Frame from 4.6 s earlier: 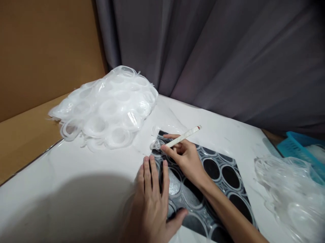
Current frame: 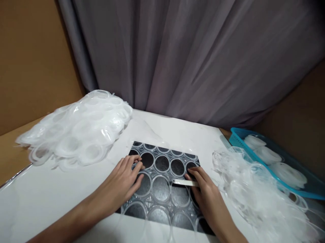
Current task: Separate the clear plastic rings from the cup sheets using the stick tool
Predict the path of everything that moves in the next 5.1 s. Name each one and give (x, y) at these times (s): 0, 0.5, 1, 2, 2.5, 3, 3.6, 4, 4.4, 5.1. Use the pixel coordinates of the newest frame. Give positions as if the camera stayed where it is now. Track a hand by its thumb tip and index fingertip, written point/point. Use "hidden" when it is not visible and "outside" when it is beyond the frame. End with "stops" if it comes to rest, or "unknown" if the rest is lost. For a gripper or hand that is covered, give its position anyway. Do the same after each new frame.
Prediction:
white stick tool: (187, 183) (186, 191) (194, 185) (198, 178) (206, 177) (199, 189) (195, 194) (199, 196) (197, 196) (206, 200)
left hand: (142, 173)/(144, 169) (143, 173)/(145, 169) (140, 170)/(144, 168) (128, 175)/(140, 169) (125, 179)/(137, 175) (135, 169)/(139, 163) (142, 172)/(144, 164) (139, 174)/(145, 171) (133, 175)/(146, 169) (139, 176)/(143, 170)
right hand: (191, 177)/(186, 171) (190, 180)/(186, 180) (192, 179)/(193, 181) (201, 183)/(199, 182) (205, 180)/(206, 179) (198, 187)/(198, 192) (200, 191)/(192, 187) (202, 190)/(194, 189) (199, 188)/(197, 183) (204, 190)/(196, 191)

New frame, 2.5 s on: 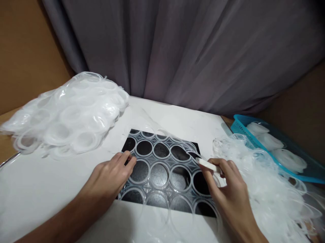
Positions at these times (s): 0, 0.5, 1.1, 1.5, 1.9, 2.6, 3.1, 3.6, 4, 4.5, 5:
white stick tool: (206, 164) (199, 175) (194, 180) (198, 182) (196, 182) (206, 186) (210, 193) (214, 205) (242, 191) (232, 159) (223, 149)
left hand: (121, 167)/(134, 162) (131, 157)/(136, 151) (139, 160)/(141, 152) (136, 161)/(142, 158) (130, 163)/(144, 156) (137, 163)/(141, 157) (134, 167)/(140, 164) (130, 179)/(142, 172) (137, 186)/(139, 175) (198, 177)/(198, 163) (195, 181)/(198, 163)
right hand: (205, 167)/(206, 165) (197, 174)/(197, 178) (199, 177)/(191, 173) (201, 177)/(194, 175) (198, 174)/(197, 170) (204, 176)/(196, 177) (203, 185)/(198, 176) (203, 191)/(195, 174) (223, 170)/(219, 182) (210, 152)/(207, 156) (206, 154)/(204, 157)

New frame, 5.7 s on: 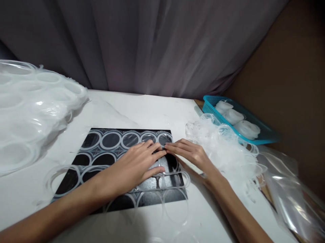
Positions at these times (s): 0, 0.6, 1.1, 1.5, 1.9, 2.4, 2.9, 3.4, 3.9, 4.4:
white stick tool: hidden hidden (174, 132) (172, 132) (171, 148) (176, 119) (153, 124) (148, 128) (146, 167) (171, 103)
left hand: (164, 172)/(166, 152) (165, 171)/(168, 152) (156, 172)/(147, 149) (145, 170)/(149, 151) (142, 165)/(150, 151) (142, 162)/(150, 152) (125, 143)/(130, 129) (127, 151)/(130, 133) (126, 151)/(130, 131) (126, 153)/(131, 128)
right hand: (175, 156)/(164, 150) (184, 117)/(178, 109) (156, 137)/(155, 134) (154, 140)/(156, 142) (153, 149)/(146, 147) (162, 117)/(156, 116) (133, 129)/(134, 126) (130, 140)/(134, 140) (135, 152)/(123, 146) (151, 101)/(152, 99)

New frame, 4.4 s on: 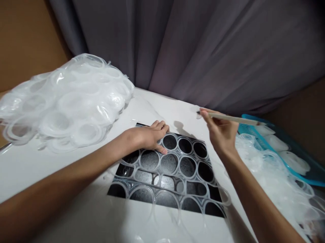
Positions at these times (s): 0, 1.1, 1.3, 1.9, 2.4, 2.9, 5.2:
white stick tool: (229, 118) (177, 146) (175, 165) (207, 114) (164, 129) (160, 127) hidden
left hand: (168, 154)/(169, 130) (150, 149)/(159, 124) (149, 148)/(158, 125) (149, 150)/(157, 122) (131, 144)/(148, 119) (128, 140)/(147, 117) (127, 133)/(135, 119)
right hand: (205, 111)/(203, 109) (158, 146)/(151, 144) (160, 151)/(149, 145) (182, 110)/(181, 108) (143, 130)/(143, 126) (138, 132)/(140, 134) unknown

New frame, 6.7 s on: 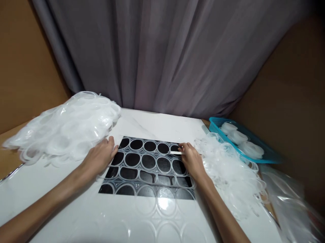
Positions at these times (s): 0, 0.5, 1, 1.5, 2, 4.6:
white stick tool: (177, 153) (180, 150) (179, 147) (180, 145) (200, 123) (191, 105)
clear plastic sheet of rings: (147, 179) (148, 179) (147, 179) (148, 177) (149, 172) (151, 142)
left hand: (118, 146)/(114, 146) (120, 146)/(114, 149) (121, 147)/(117, 151) (122, 138)/(121, 140) (116, 116)/(115, 117) (128, 95)/(127, 97)
right hand: (183, 150)/(180, 147) (180, 151)/(181, 148) (184, 151)/(181, 147) (183, 148)/(180, 141) (195, 123)/(192, 125) (188, 105)/(189, 106)

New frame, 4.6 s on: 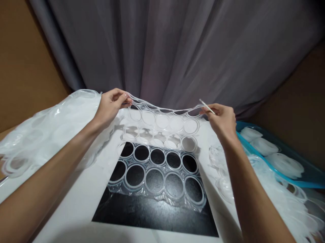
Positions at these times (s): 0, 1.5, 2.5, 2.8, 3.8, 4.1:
white stick tool: (208, 107) (195, 117) (172, 133) (175, 131) (190, 137) (250, 202)
left hand: (131, 94)/(130, 97) (136, 118)/(135, 114) (149, 137)/(150, 128) (148, 135)/(144, 116) (177, 175)/(178, 165) (187, 213)/(197, 194)
right hand: (205, 106)/(205, 108) (192, 119)/(187, 121) (171, 133)/(173, 121) (174, 131)/(181, 119) (191, 135)/(185, 127) (234, 183)/(210, 184)

